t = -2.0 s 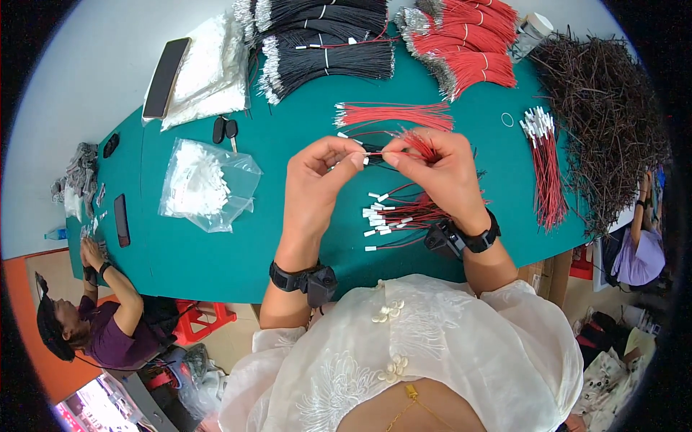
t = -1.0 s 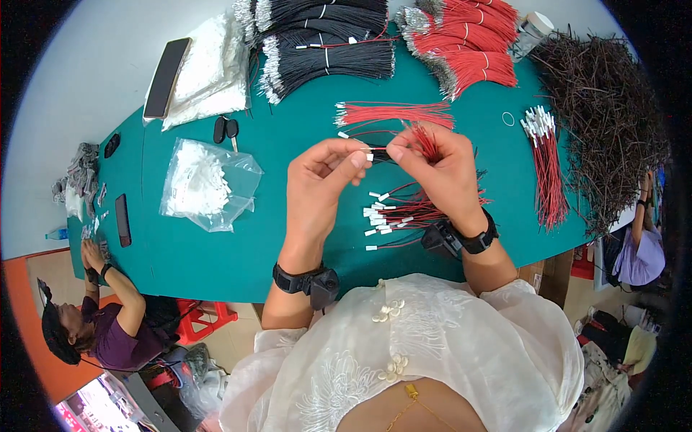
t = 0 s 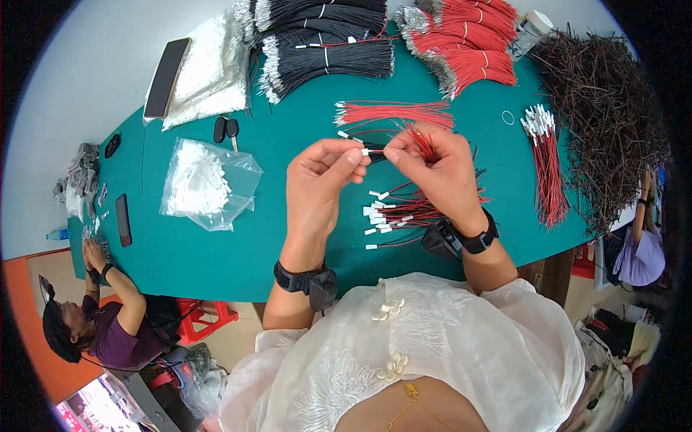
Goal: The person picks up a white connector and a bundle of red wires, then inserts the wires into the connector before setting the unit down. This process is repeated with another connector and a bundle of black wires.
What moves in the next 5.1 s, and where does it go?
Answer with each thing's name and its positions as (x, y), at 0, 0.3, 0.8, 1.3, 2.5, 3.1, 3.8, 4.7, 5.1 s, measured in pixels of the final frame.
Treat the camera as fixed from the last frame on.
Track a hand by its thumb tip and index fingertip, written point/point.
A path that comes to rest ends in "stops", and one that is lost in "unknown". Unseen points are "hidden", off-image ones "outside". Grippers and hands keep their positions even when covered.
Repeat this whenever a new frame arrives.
bundle of red wires: (423, 145) (422, 153) (416, 156) (468, 110) (421, 141) (414, 145) (415, 143) (416, 147) (415, 150)
white connector with black wire: (365, 152) (365, 157) (369, 159) (376, 193) hidden hidden hidden hidden hidden
left hand: (353, 151)/(357, 143) (355, 156)/(359, 150) (358, 157)/(362, 153) (367, 184)/(368, 181) (350, 149)/(354, 145) (355, 151)/(358, 150) (357, 151)/(359, 153) (345, 147)/(353, 151) (352, 149)/(358, 151)
right hand: (391, 153)/(395, 152) (389, 157)/(392, 151) (385, 162)/(388, 152) (457, 121)/(453, 137) (392, 150)/(394, 150) (388, 159)/(390, 159) (386, 157)/(389, 155) (389, 158)/(395, 159) (388, 160)/(396, 162)

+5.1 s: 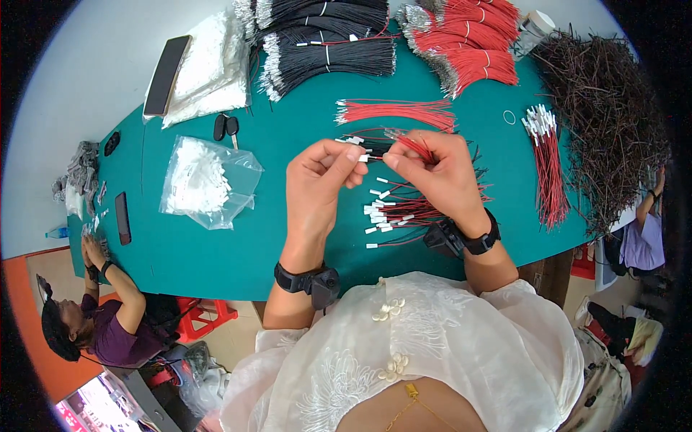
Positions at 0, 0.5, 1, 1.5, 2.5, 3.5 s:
bundle of red wires: (417, 149) (409, 153) (404, 157) (424, 147) (431, 131) (413, 144)
white connector with black wire: (364, 158) (365, 161) (363, 162) (337, 151) hidden hidden
left hand: (354, 147)/(359, 150) (355, 152)/(359, 154) (354, 154)/(357, 156) (328, 151)/(331, 150) (347, 137)/(347, 130) unknown
right hand: (390, 159)/(398, 161) (381, 162)/(391, 166) (375, 168)/(383, 169) (411, 156)/(418, 170) (421, 134)/(425, 136) (386, 165)/(389, 158)

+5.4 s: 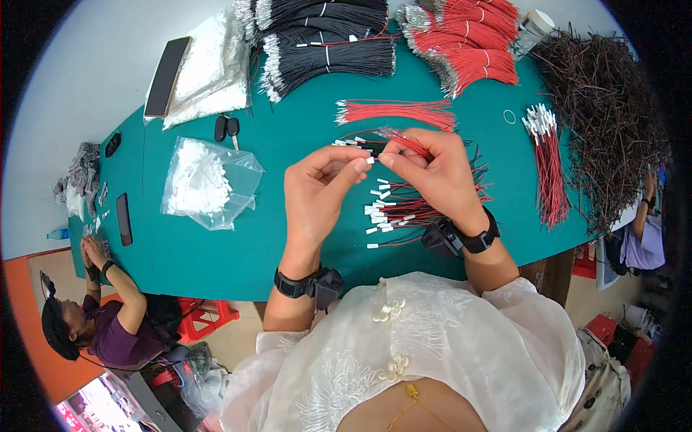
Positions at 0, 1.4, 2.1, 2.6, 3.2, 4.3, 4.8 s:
bundle of red wires: (412, 147) (433, 130) (420, 134) (413, 137) (407, 133) (422, 138) (421, 138)
left hand: (363, 161)/(363, 152) (347, 138)/(347, 135) (361, 138)/(361, 133) (368, 146)/(368, 142) (366, 150)/(368, 143) (352, 148)/(353, 135) (362, 155)/(361, 142)
right hand: (385, 158)/(392, 158) (428, 129)/(430, 136) (414, 137)/(418, 139) (397, 146)/(401, 145) (392, 147)/(394, 147) (398, 152)/(404, 150) (398, 147)/(402, 146)

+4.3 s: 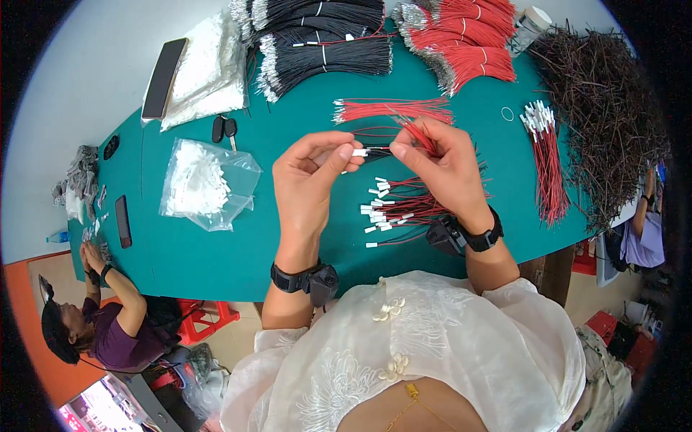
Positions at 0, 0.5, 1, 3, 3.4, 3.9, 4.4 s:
bundle of red wires: (419, 136) (418, 136) (417, 144) (409, 147) (407, 147) (399, 152) (398, 151)
white connector with black wire: (360, 152) (370, 157) (354, 149) (358, 160) (361, 162) stops
left hand: (349, 147)/(350, 134) (360, 153)/(358, 141) (340, 148)/(332, 141) (346, 158)/(339, 148) (351, 162)/(343, 153) stops
right hand: (395, 150)/(401, 148) (395, 146)/(400, 144) (391, 154)/(400, 154) (384, 161)/(396, 161) (384, 164)/(392, 166) (376, 169)/(385, 169) (375, 171)/(382, 170)

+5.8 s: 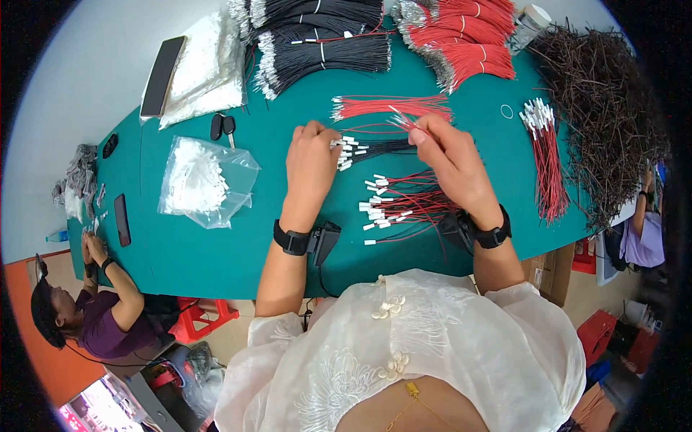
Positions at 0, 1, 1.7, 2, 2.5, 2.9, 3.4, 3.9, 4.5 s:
bundle of red wires: (411, 126) (405, 135) (419, 135) (422, 135) (419, 134) (413, 136) (410, 141) stops
white connector with black wire: (336, 143) (352, 151) (359, 150) (355, 149) (354, 150) (358, 153) stops
left hand: (338, 148)/(338, 138) (349, 151)/(350, 143) (354, 154)/(354, 144) (349, 154)/(348, 140) (345, 149)/(346, 145) (347, 149)/(349, 148) (349, 152)/(349, 150) (352, 153)/(352, 154) (354, 150)/(356, 154)
right hand: (414, 136)/(416, 141) (388, 145)/(391, 146) (387, 147)/(392, 145) (392, 145)/(395, 142) (390, 147)/(395, 147) (385, 148)/(392, 148) (382, 152)/(388, 153) (377, 153)/(384, 154) (399, 148)/(400, 156)

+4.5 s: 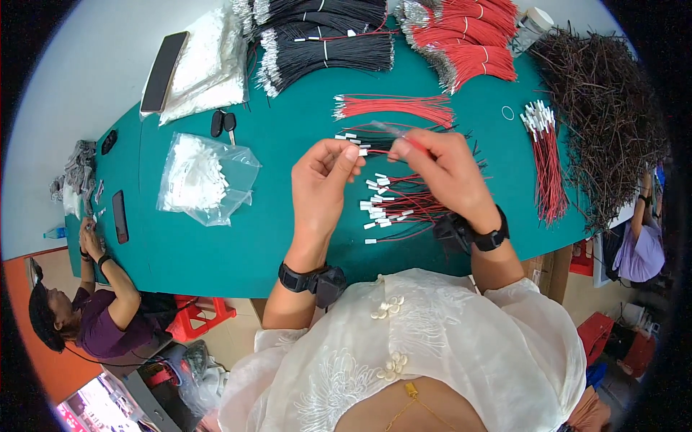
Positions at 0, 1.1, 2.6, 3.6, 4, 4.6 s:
bundle of red wires: (412, 143) (420, 125) (408, 142) (416, 143) (410, 149) (418, 150)
right hand: (404, 146)/(404, 154) (415, 129)/(413, 139) (383, 154)/(388, 152) (390, 152)/(393, 150) (383, 156)/(386, 152) (388, 159)/(392, 153)

